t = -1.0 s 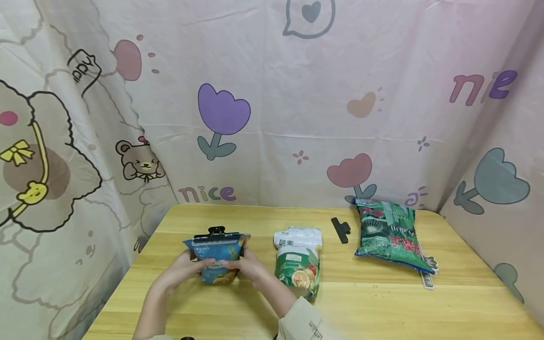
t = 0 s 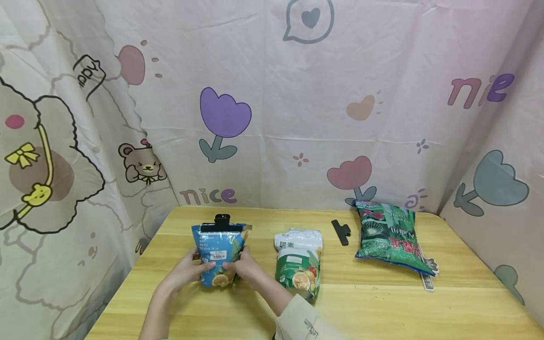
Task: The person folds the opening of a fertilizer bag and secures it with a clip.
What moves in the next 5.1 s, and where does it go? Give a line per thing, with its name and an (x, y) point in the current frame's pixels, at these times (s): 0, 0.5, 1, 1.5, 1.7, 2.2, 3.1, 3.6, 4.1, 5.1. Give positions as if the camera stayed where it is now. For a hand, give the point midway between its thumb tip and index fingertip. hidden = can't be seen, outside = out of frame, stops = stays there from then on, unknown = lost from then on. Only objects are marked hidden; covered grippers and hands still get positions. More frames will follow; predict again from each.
left hand: (201, 258) (201, 259) (196, 259) (196, 257) (195, 257) (196, 258) (237, 240) (269, 254) (280, 262) (279, 256)
right hand: (225, 258) (223, 262) (215, 263) (214, 264) (213, 265) (213, 265) (265, 241) (317, 254) (308, 263) (308, 253)

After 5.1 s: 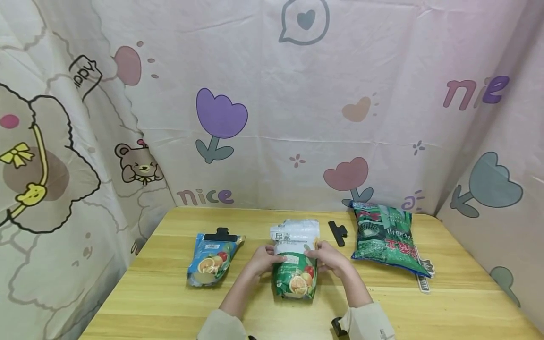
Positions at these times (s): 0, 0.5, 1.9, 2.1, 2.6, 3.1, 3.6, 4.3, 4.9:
left hand: (275, 257) (276, 250) (280, 242) (283, 237) (285, 237) (282, 232) stops
right hand: (304, 254) (308, 246) (313, 233) (311, 233) (311, 234) (311, 234) (311, 235) (311, 233) (319, 223)

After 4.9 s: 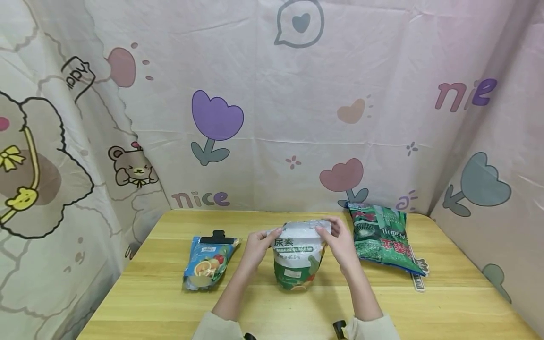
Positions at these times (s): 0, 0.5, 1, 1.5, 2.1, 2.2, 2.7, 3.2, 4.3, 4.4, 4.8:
left hand: (276, 236) (277, 235) (289, 246) (290, 248) (291, 247) (290, 245) (289, 239) (286, 241) (281, 241) (284, 244) (293, 253)
right hand: (316, 223) (294, 239) (293, 247) (292, 249) (293, 247) (292, 246) (294, 241) (300, 243) (306, 241) (305, 244) (296, 251)

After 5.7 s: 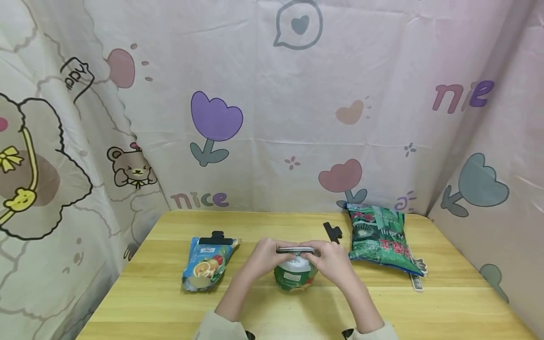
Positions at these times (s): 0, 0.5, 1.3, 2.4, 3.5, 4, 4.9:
left hand: (293, 254) (292, 252) (284, 251) (277, 245) (293, 246) (291, 246) (284, 245)
right hand: (295, 254) (299, 251) (304, 250) (310, 244) (295, 246) (296, 246) (303, 244)

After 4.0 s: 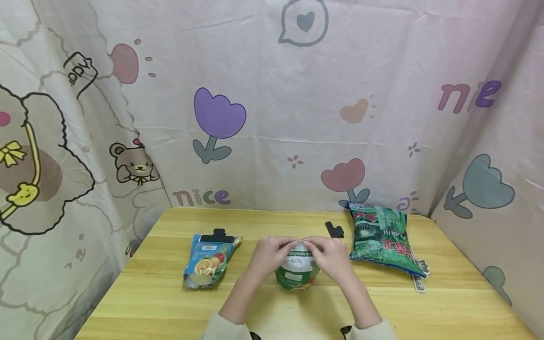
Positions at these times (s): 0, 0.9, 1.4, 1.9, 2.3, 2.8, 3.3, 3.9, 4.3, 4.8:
left hand: (293, 245) (286, 244) (284, 242) (281, 241) (286, 249) (294, 253) (294, 253) (290, 253) (286, 253) (279, 251)
right hand: (298, 245) (305, 243) (305, 239) (311, 240) (305, 248) (297, 255) (297, 253) (301, 251) (305, 252) (308, 245)

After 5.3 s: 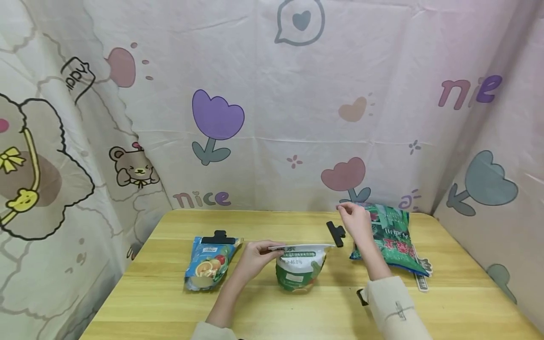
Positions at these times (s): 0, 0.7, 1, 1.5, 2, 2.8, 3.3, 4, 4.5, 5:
black bag clip: (337, 233) (334, 234) (334, 233) (332, 235) (327, 229) (324, 218) (322, 217) (323, 227) (321, 228) (316, 231)
right hand: (333, 208) (336, 232) (334, 232) (330, 231) (326, 225) (325, 213) (324, 213) (327, 226) (325, 228) (320, 229)

